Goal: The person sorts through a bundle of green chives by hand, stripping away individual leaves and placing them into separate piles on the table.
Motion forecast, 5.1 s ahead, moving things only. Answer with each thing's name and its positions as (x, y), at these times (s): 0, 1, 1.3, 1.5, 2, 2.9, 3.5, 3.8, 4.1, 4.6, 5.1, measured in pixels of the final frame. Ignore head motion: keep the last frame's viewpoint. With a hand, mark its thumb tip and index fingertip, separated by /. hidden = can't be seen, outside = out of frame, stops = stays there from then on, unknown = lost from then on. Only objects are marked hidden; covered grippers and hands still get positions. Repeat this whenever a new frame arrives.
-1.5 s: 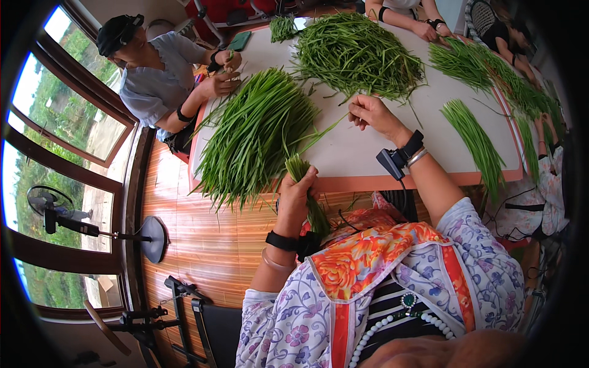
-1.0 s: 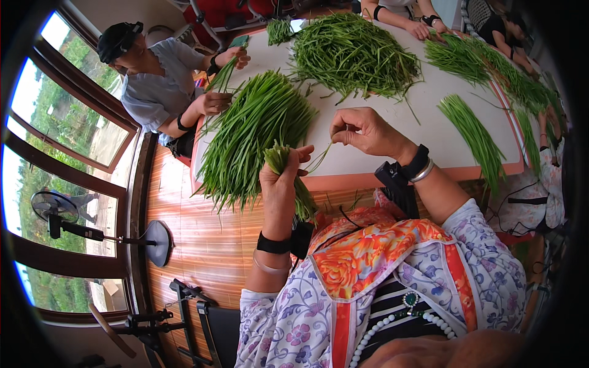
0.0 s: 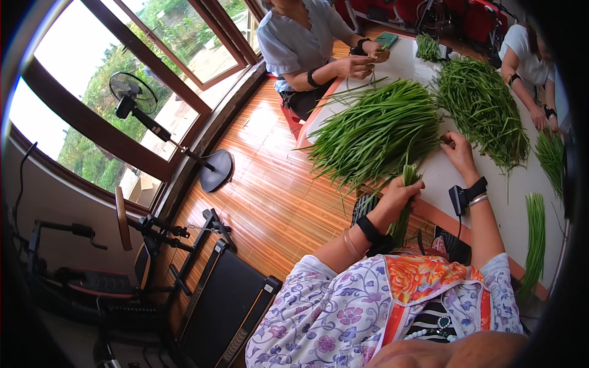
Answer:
thick bunch of green chives: (404, 198) (396, 188) (400, 194) (401, 195) (398, 189) (418, 174) (418, 187) (420, 191) (417, 190) (413, 196) (429, 183)
single chive stalk: hidden (420, 149) (425, 154) (423, 153) (430, 147) (443, 171) hidden hidden hidden hidden hidden
left hand: (420, 180)/(420, 186) (408, 171)/(410, 176) (414, 173)/(413, 178) (415, 174)/(414, 178) (415, 170)/(412, 176) (437, 155)/(437, 159) (435, 169)/(437, 173) (437, 175)/(437, 181) (430, 167)/(431, 177) (405, 147)/(406, 168) (429, 147)/(429, 164)
right hand: (443, 145)/(444, 138) (440, 143)/(439, 146) (443, 148)/(442, 149) (441, 145)/(438, 145) (459, 131)/(455, 137) (451, 153)/(450, 157) (435, 159)/(436, 159) (433, 162)/(432, 156) (438, 151)/(436, 149) (432, 165)/(420, 162) (434, 190)/(426, 165)

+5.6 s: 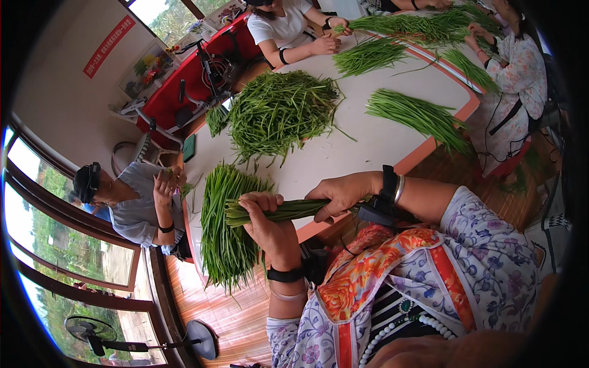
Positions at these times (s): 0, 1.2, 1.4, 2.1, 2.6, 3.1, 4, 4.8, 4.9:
thick bunch of green chives: (287, 210) (294, 206) (306, 202) (412, 98) (407, 103) hidden hidden hidden hidden
small bunch of green chives: hidden hidden hidden hidden hidden hidden (272, 204) (334, 200) (314, 217)
left hand: (242, 201)/(259, 205) (266, 194)/(281, 204) (268, 192)/(283, 199) (283, 206)/(282, 206) (289, 211)/(287, 212) (298, 209)/(294, 210) (308, 207)/(303, 212) (305, 202)/(307, 202) (302, 200)/(309, 200)
right hand: (317, 220)/(312, 216) (301, 226)/(285, 196) (312, 215)/(300, 194) (397, 93)/(404, 87) (397, 98)/(399, 89) (346, 120)/(344, 116) (288, 182)/(292, 181) (309, 171)/(316, 175) (299, 184)/(304, 186)

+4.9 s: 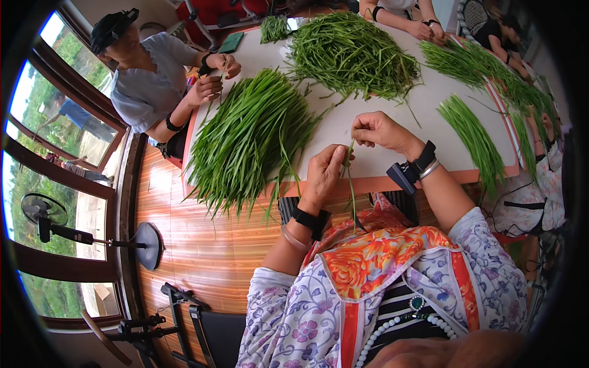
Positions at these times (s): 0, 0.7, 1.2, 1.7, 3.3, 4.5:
small bunch of green chives: (349, 175) (340, 184) (346, 182) (341, 179) (328, 181) (324, 184)
left hand: (346, 151)/(350, 154) (349, 163)/(348, 166) (348, 164)/(348, 167) (348, 164)/(349, 166) (336, 168)/(336, 172) (337, 171)/(335, 175)
right hand: (353, 134)/(356, 139) (325, 137)/(328, 134) (363, 95)/(365, 95) (334, 110)/(329, 104) (354, 148)/(357, 146) (330, 129)/(332, 125)

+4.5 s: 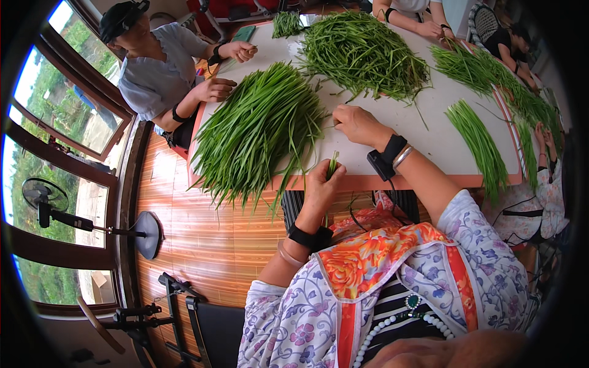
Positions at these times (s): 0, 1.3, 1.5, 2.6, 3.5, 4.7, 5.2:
small bunch of green chives: (329, 178) (321, 181) (320, 180) (314, 181) (306, 181) (301, 175) (294, 174)
left hand: (343, 167)/(341, 171) (331, 166)/(334, 178) (328, 167)/(332, 178) (327, 168)/(332, 173) (314, 161)/(322, 171) (311, 163)/(309, 170) (303, 159)/(303, 168)
right hand: (338, 125)/(341, 121) (324, 102)/(323, 96) (311, 93)/(308, 82) (355, 103)/(358, 102) (324, 114)/(323, 106) (327, 117)/(328, 111) (328, 117)/(329, 111)

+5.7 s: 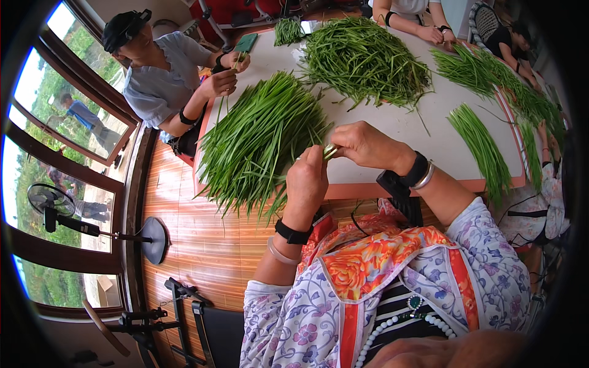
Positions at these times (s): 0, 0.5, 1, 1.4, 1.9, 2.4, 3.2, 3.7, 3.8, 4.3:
small bunch of green chives: (313, 167) (303, 179) (299, 182) (304, 183) (309, 177) (307, 186) (303, 187) (297, 184) (293, 176) (315, 166)
leafy chive stalk: hidden hidden hidden hidden hidden hidden (297, 114) (313, 121) (313, 123) hidden
left hand: (323, 158)/(321, 155) (311, 165)/(312, 171) (307, 166)/(309, 175) (318, 169)/(312, 171) (316, 172)/(314, 171) (317, 175)/(321, 182) (314, 174)/(317, 180) (306, 165)/(309, 171) (304, 158)/(306, 162) (320, 164)/(322, 150)
right hand: (338, 152)/(338, 146) (307, 92)/(300, 83) (316, 96)/(314, 91) (339, 83)/(340, 86) (329, 170)/(332, 164) (322, 96)/(322, 87) (340, 107)/(343, 107) (355, 114)/(356, 114) (355, 116)/(356, 116) (343, 147)/(344, 145)

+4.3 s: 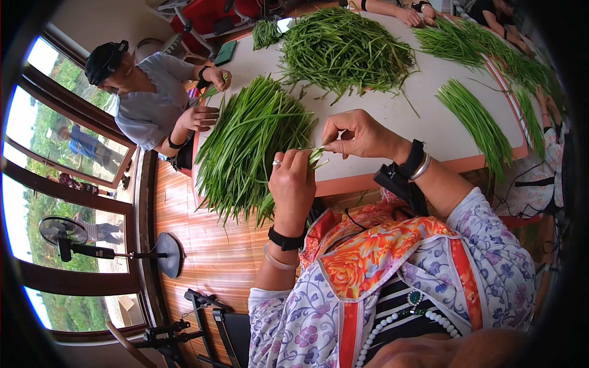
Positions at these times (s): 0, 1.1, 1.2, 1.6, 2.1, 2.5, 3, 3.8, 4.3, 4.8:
small bunch of green chives: (302, 167) (292, 174) (300, 169) (308, 172) (294, 185) (292, 185) (282, 193) (276, 195) (304, 186) (312, 189)
left hand: (308, 164)/(307, 150) (302, 157)/(301, 156) (310, 153)/(306, 147) (319, 158)/(322, 158) (298, 168)/(303, 173) (299, 180)/(295, 165) (294, 181)/(294, 184) (283, 175)/(287, 178) (308, 161)/(312, 164) (317, 167)/(321, 165)
right hand: (327, 145)/(329, 142) (338, 126)/(339, 128) (336, 134)/(337, 136) (330, 137)/(328, 138) (315, 114)/(317, 112) (306, 167)/(310, 159) (297, 99)/(290, 95) (303, 103)/(303, 98) (319, 163)/(318, 154) (323, 158)/(322, 152)

